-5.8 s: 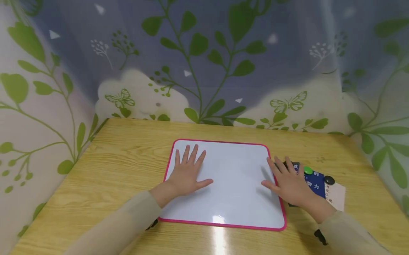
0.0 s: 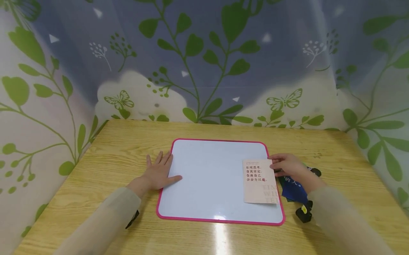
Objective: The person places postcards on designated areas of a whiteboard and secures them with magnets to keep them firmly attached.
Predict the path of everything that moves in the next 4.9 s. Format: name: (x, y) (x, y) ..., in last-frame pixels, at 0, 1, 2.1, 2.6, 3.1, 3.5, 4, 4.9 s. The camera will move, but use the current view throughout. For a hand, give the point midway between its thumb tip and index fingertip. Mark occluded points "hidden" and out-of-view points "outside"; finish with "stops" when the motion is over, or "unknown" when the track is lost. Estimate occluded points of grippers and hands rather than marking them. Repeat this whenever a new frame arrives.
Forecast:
black round magnet: (316, 172) hidden (314, 171) (315, 172) (315, 172) (316, 172) (317, 170) (285, 159)
right hand: (265, 160) (282, 152) (308, 162) (312, 168) (311, 172) (313, 172) (313, 169) (282, 159)

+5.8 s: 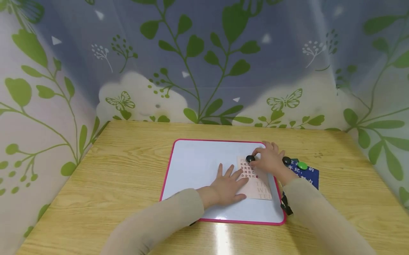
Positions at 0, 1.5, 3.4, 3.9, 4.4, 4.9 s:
blue postcard: (309, 177) (309, 177) hidden hidden (320, 192) (305, 183)
left hand: (245, 184) (233, 173) unknown
right hand: (250, 159) (296, 165) unknown

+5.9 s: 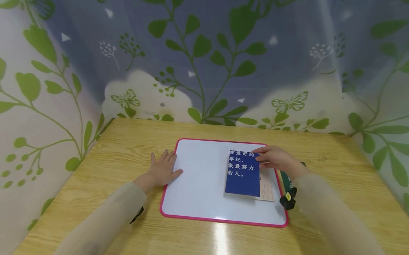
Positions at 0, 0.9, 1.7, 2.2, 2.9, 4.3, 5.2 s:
blue postcard: (243, 173) (224, 174) stops
green round magnet: (303, 167) (303, 167) hidden hidden (300, 167) (300, 166) (282, 160)
left hand: (181, 161) (181, 160) (181, 160) (198, 164) (218, 181) stops
right hand: (251, 153) (233, 154) (258, 150) (275, 154) (294, 160) (297, 168) (278, 159)

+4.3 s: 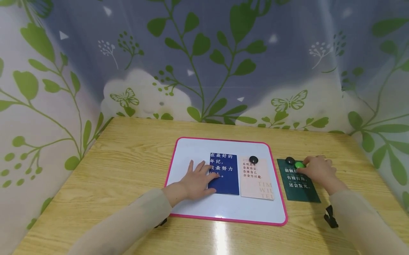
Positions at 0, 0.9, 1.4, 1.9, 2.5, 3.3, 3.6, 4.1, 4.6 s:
green round magnet: (299, 165) (281, 158) (260, 155) (240, 153) (229, 155) (224, 156) stops
right hand: (296, 166) (278, 158) (258, 155) (240, 154) (229, 156) (224, 156) (224, 156) (234, 155) (252, 155)

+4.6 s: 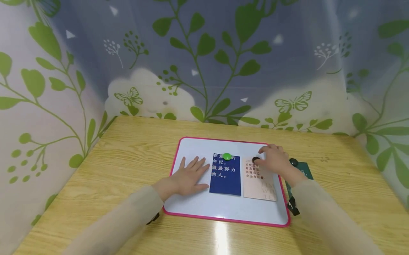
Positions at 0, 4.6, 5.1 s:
dark green postcard: (303, 174) (321, 189) (319, 186)
left hand: (209, 172) (181, 162) (182, 162)
right hand: (255, 155) (321, 171) (317, 165)

